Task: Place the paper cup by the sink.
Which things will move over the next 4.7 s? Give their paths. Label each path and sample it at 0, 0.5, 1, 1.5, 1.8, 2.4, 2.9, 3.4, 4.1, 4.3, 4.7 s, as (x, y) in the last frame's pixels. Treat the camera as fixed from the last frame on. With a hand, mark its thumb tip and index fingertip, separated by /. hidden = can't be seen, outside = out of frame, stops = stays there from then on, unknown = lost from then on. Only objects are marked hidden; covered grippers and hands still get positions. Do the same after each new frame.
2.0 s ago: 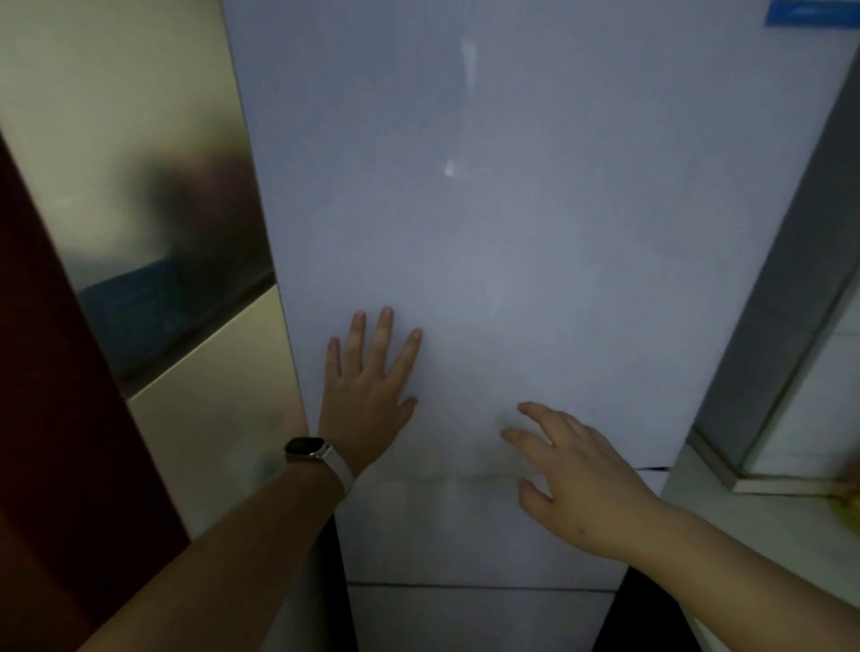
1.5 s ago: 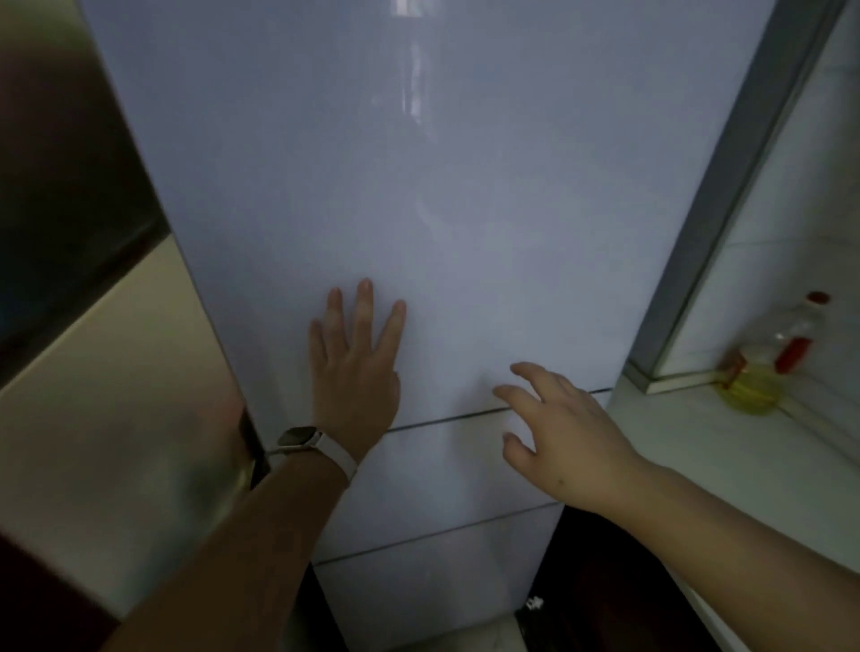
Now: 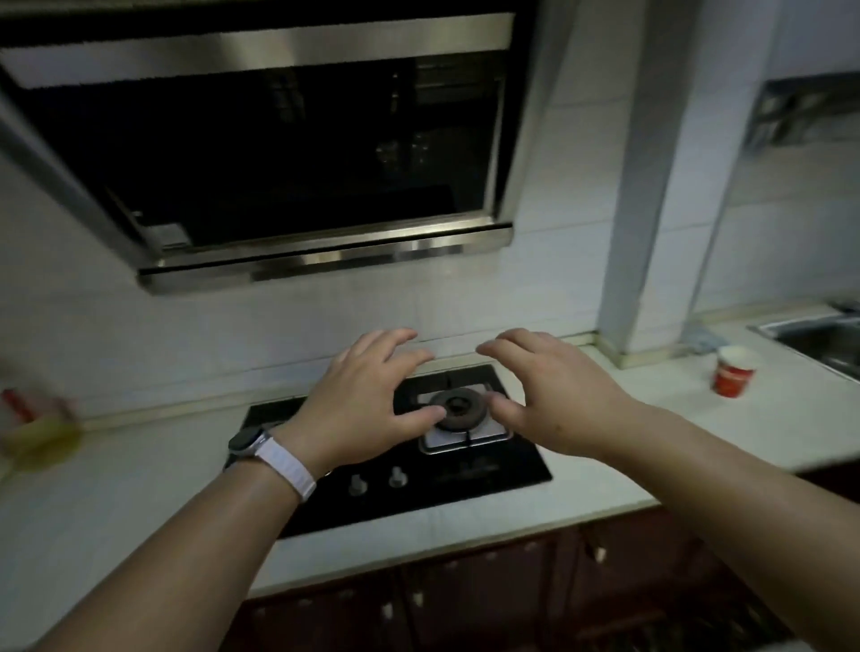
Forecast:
red paper cup: (732, 372) (732, 372) (732, 372) (732, 372) (732, 372) (732, 372) (737, 368) (740, 366) outside outside outside
left hand: (445, 408)/(434, 350) (639, 375)/(638, 331) (674, 343)/(684, 315) (729, 363)/(736, 340) (776, 364)/(774, 347) (756, 370)/(731, 357) (754, 379)/(718, 365) (758, 378)/(736, 359) outside outside outside
right hand: (485, 393)/(478, 344) (681, 375)/(683, 338) (711, 344)/(722, 319) (786, 345)/(798, 324) outside outside (814, 344)/(806, 329) (810, 344)/(804, 331) outside outside outside

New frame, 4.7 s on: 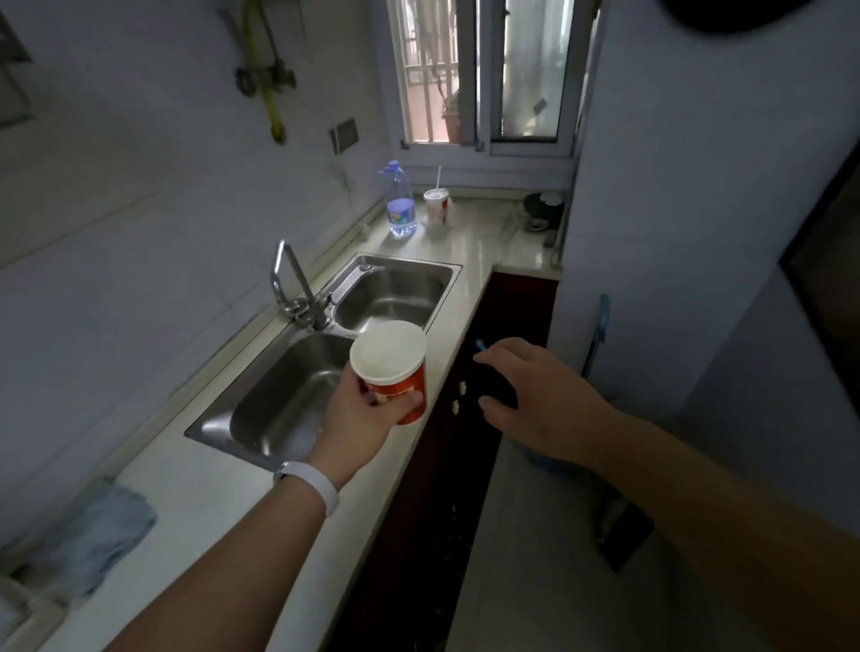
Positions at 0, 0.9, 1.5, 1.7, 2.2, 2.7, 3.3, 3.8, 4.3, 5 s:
red paper cup: (392, 370) (434, 254) (430, 218) (435, 211) (444, 193) (424, 200) (414, 216) (418, 224) stops
left hand: (419, 400)/(386, 348) (453, 269)/(430, 239) (445, 229)/(427, 208) (452, 221)/(433, 202) (465, 197)/(438, 188) (443, 201)/(419, 199) (430, 218)/(411, 218) (432, 228)/(412, 224) (427, 223)/(401, 218) (444, 190)/(414, 182)
right hand: (478, 397)/(473, 350) (519, 267)/(513, 243) (496, 208)/(492, 189) (500, 200)/(493, 181) (501, 187)/(493, 174) (477, 182)/(469, 172) (454, 197)/(448, 190) (449, 205)/(444, 198) (450, 193)/(444, 185) (469, 174)/(460, 173)

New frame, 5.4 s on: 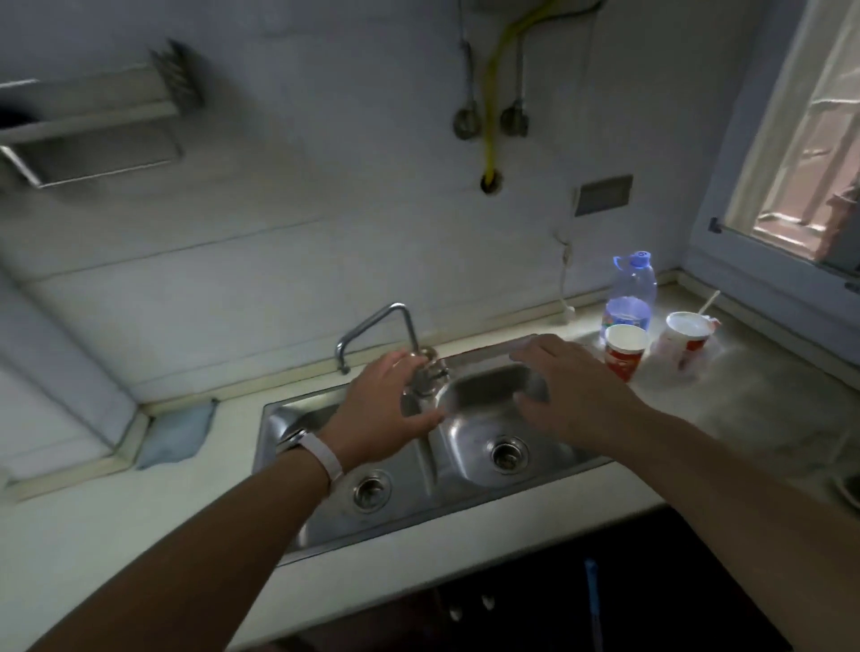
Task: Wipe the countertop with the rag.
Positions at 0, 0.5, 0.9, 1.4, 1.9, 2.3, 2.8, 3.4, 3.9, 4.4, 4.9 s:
blue-gray rag: (177, 433) (177, 433) (177, 433) (177, 433) (177, 433) (177, 433) (177, 433) (186, 435) (184, 444) (161, 487) (112, 546)
left hand: (446, 414)/(425, 356) (198, 492)/(176, 426) outside outside outside outside (67, 488)/(76, 455) (98, 490)/(108, 463) (60, 519)/(71, 499) (30, 558)/(37, 538) outside/(0, 573)
right hand: (515, 396)/(510, 360) (268, 450)/(267, 402) outside outside outside (21, 494)/(41, 463) (95, 467)/(114, 442) (142, 444)/(160, 417) (135, 456)/(157, 427) (105, 503)/(131, 469) (44, 571)/(78, 526)

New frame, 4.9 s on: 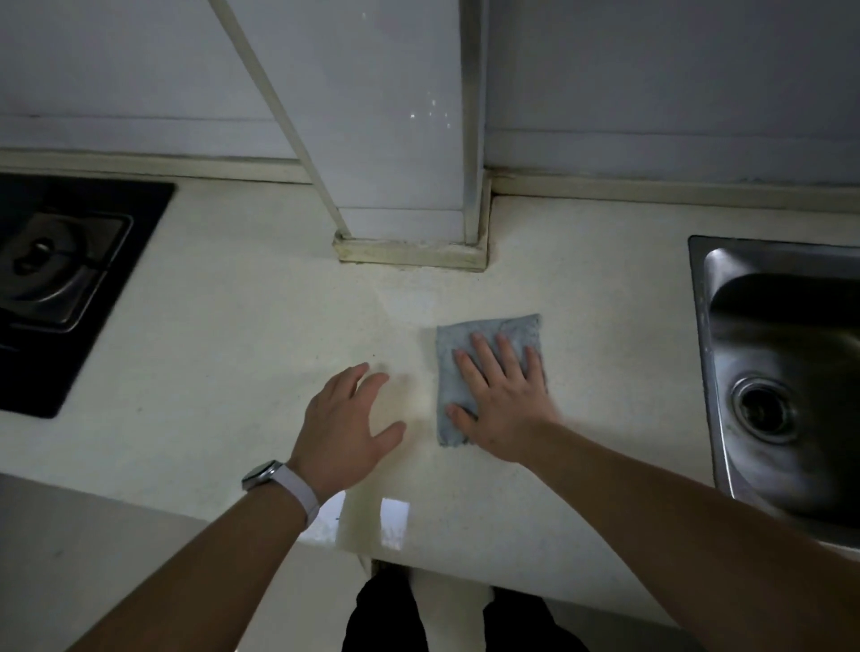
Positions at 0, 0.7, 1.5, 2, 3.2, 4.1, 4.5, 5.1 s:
blue-gray rag: (490, 379) (329, 388) (270, 318) (363, 317) (507, 416) (350, 327) (352, 334) (351, 343)
left hand: (403, 422)/(382, 373) (242, 406)/(253, 366) (213, 389)/(215, 355) (300, 372)/(299, 338) (422, 407)/(422, 359) (274, 374)/(281, 343) (322, 311)/(328, 278) (329, 311)/(331, 312)
right hand: (449, 403)/(463, 344) (272, 410)/(302, 354) (218, 339)/(243, 292) (316, 330)/(340, 286) (457, 422)/(492, 373) (297, 340)/(327, 295) (361, 302)/(378, 265) (384, 309)/(384, 303)

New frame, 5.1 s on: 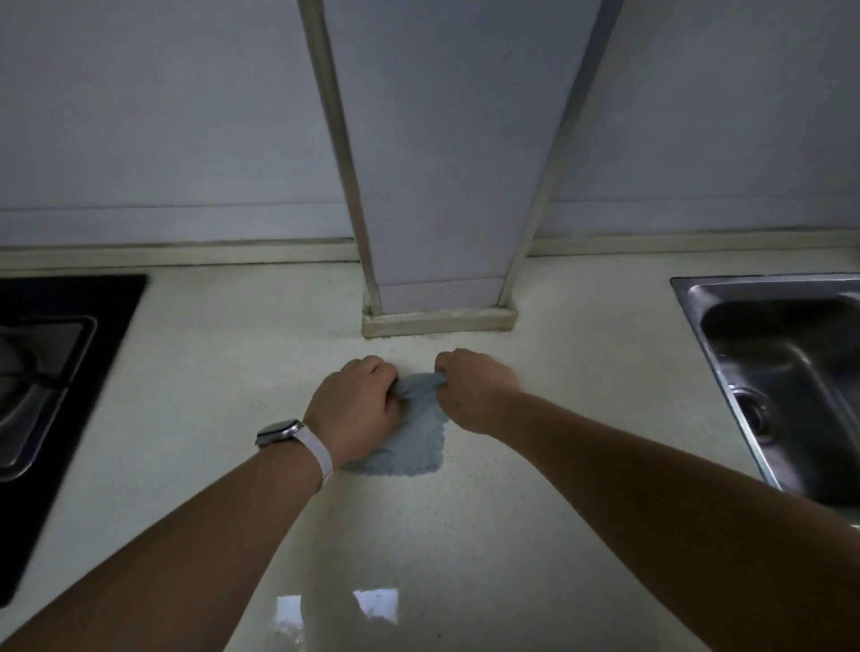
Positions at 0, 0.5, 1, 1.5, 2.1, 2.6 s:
blue-gray rag: (407, 423) (560, 403) (604, 358) (585, 299) (571, 292) (585, 278)
left hand: (392, 394)/(388, 395) (546, 366)/(543, 381) (588, 320)/(582, 320) (555, 256)/(557, 254) (572, 311)/(568, 278) (590, 303)/(574, 262)
right hand: (445, 382)/(440, 376) (614, 372)/(606, 372) (646, 318)/(632, 317) (616, 254)/(606, 254) (585, 314)/(572, 274) (603, 294)/(587, 258)

